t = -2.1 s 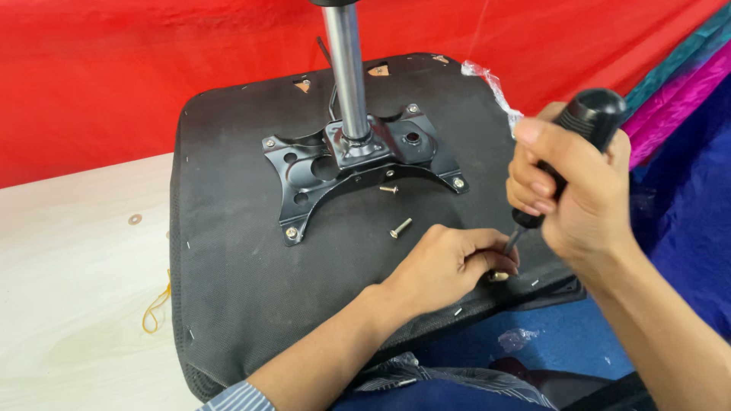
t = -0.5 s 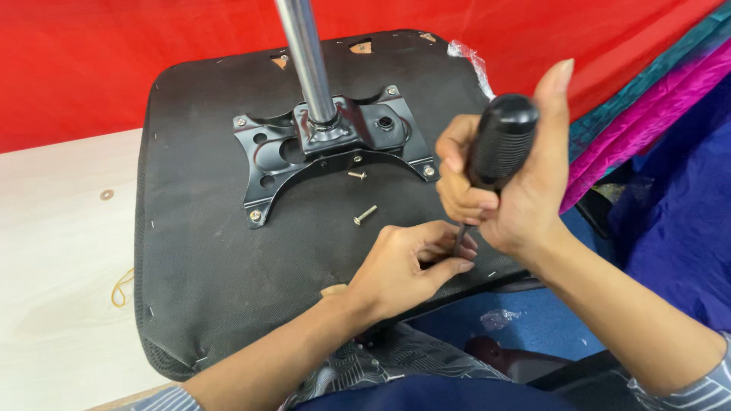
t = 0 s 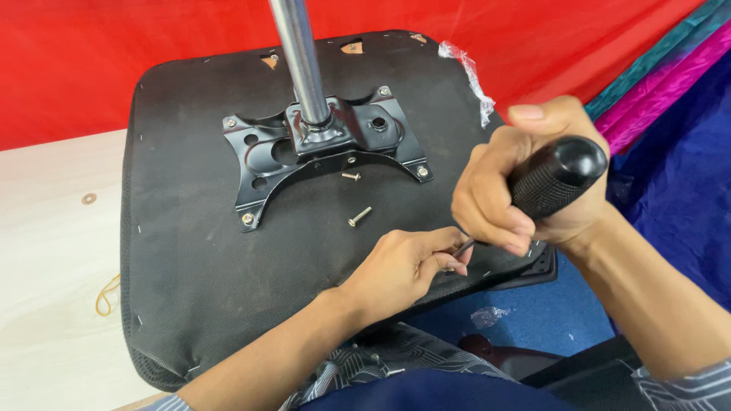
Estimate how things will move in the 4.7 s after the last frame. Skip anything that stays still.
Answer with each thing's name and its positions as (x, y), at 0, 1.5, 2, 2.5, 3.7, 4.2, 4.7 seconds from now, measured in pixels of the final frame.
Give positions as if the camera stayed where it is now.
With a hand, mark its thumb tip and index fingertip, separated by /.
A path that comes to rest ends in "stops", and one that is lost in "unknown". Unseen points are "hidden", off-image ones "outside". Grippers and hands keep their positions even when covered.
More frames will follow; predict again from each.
black-handled screwdriver: (528, 199) (515, 175) (534, 197) (527, 188) (556, 192) (563, 162) (535, 192)
left hand: (453, 255)/(462, 257) (456, 257)/(463, 239) (455, 255)/(465, 243) (449, 250)/(465, 244) (459, 246)/(467, 242) (446, 238)/(475, 217) (466, 252)/(470, 242)
right hand: (529, 116)/(536, 227) (587, 99)/(506, 167) (543, 120)/(527, 213) (519, 116)/(505, 184) (531, 117)/(585, 216) (663, 102)/(565, 156) (532, 134)/(550, 212)

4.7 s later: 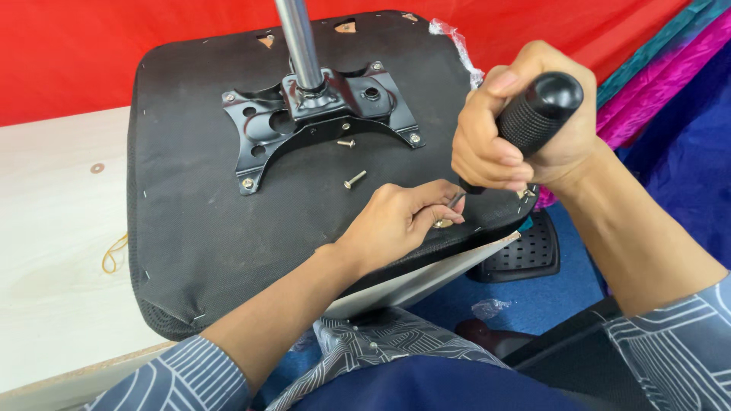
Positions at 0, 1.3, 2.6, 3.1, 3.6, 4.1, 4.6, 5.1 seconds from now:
black-handled screwdriver: (514, 135) (517, 128) (474, 136) (507, 110) (495, 126) (466, 137) (493, 141) (483, 125)
left hand: (454, 210)/(458, 202) (453, 221)/(460, 192) (444, 215)/(455, 210) (437, 217)/(457, 191) (446, 210)/(448, 208) (437, 217)/(439, 217) (446, 217)/(446, 223) (443, 214)/(446, 219)
right hand: (510, 77)/(528, 154) (514, 57)/(516, 151) (491, 46)/(463, 157) (563, 23)/(501, 122) (474, 53)/(506, 139) (518, 62)/(450, 142) (464, 110)/(512, 174) (503, 46)/(482, 138)

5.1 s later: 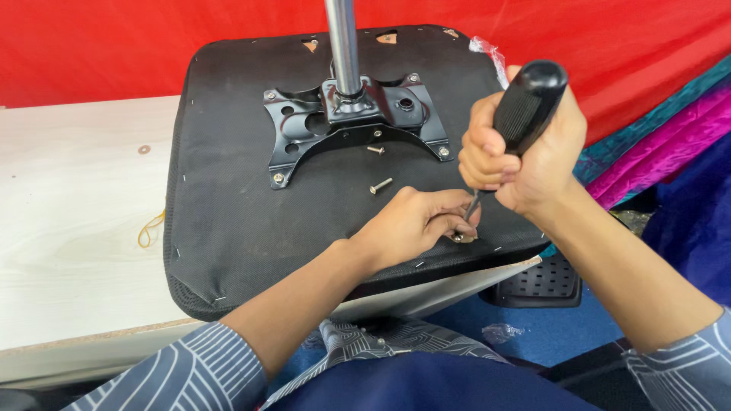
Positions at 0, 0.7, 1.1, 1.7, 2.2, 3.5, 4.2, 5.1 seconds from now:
black-handled screwdriver: (511, 135) (522, 131) (512, 135) (534, 147) (530, 149) (542, 141) (510, 153) (529, 146)
left hand: (463, 219)/(466, 225) (464, 221)/(471, 219) (470, 223)/(470, 215) (469, 228)/(473, 221) (473, 230)/(475, 214) (510, 208)/(476, 230) (463, 224)/(475, 219) (467, 216)/(477, 212)
right hand: (536, 60)/(508, 146) (475, 89)/(530, 165) (510, 78)/(512, 158) (526, 100)/(517, 171) (512, 103)/(532, 175) (558, 68)/(541, 148) (510, 96)/(492, 182) (501, 111)/(526, 184)

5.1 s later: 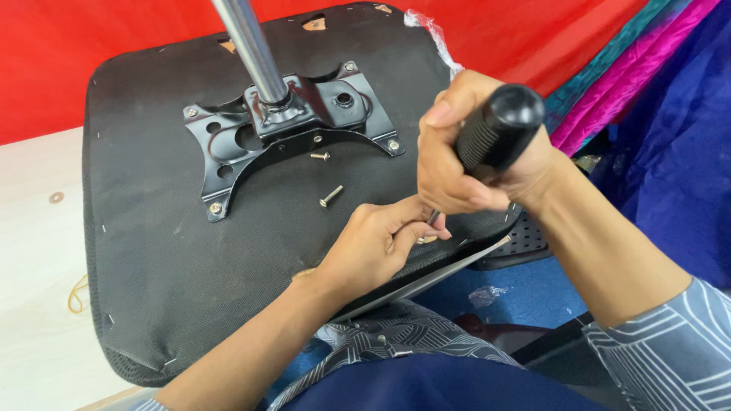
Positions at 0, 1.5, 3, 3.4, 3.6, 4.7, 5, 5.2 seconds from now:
black-handled screwdriver: (482, 148) (483, 154) (455, 136) (453, 139) (453, 144) (482, 145) (445, 144) (450, 152)
left hand: (430, 224)/(440, 217) (428, 231)/(440, 216) (426, 221)/(433, 211) (423, 220)/(430, 219) (428, 221)/(439, 213) (579, 9)/(515, 117) (550, 46)/(454, 124) (535, 47)/(474, 120)
right hand: (444, 112)/(485, 192) (516, 72)/(478, 176) (447, 194)/(444, 136) (454, 201)/(423, 124) (449, 200)/(429, 140) (411, 215)/(436, 218) (395, 185)/(425, 205) (389, 188)/(408, 209)

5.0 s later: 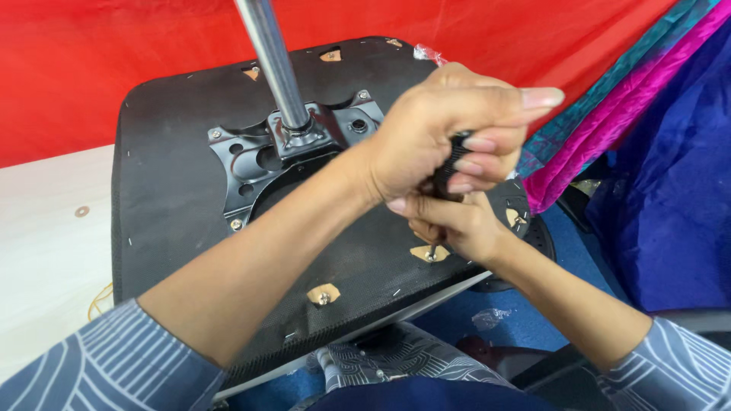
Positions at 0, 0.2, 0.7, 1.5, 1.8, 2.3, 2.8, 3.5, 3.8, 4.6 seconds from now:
black-handled screwdriver: (452, 167) (456, 174) (498, 127) (424, 196) (493, 149) (529, 127) (494, 167) (550, 138) (523, 181) (481, 188)
small silver screw: (431, 256) (426, 254) (420, 259) (410, 268) (414, 266) (420, 263) (426, 260) (423, 254) (421, 252) (407, 256)
left hand: (541, 91)/(462, 150) (529, 91)/(479, 147) (576, 98)/(514, 170) (485, 148)/(454, 190) (534, 150)/(507, 149) (581, 111)/(558, 171) (554, 82)/(525, 149) (613, 141)/(596, 153) (614, 179)/(595, 209) (541, 171)/(556, 183)
right hand: (404, 203)/(431, 222) (399, 205)/(416, 226) (410, 200)/(409, 198) (402, 223)/(422, 238) (433, 217)/(443, 233) (430, 208)/(436, 221) (434, 198)/(443, 209) (429, 210)/(436, 201) (451, 206)/(449, 213) (456, 207)/(455, 191)

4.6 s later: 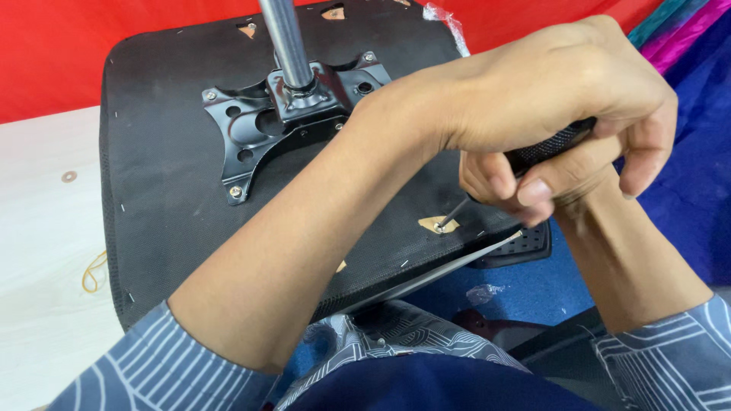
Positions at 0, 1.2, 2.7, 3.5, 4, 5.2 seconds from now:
black-handled screwdriver: (528, 155) hidden (557, 124) (529, 116) (549, 122) (502, 132)
left hand: (601, 136)/(614, 151) (632, 66)/(607, 43) (455, 227)/(468, 207) (453, 229)/(473, 212) (465, 212)/(481, 187) (457, 217)/(478, 202)
right hand: (499, 175)/(498, 158) (461, 159)/(489, 142) (509, 125)/(524, 142) (548, 73)/(540, 126) (512, 97)/(517, 116) (475, 145)/(483, 176)

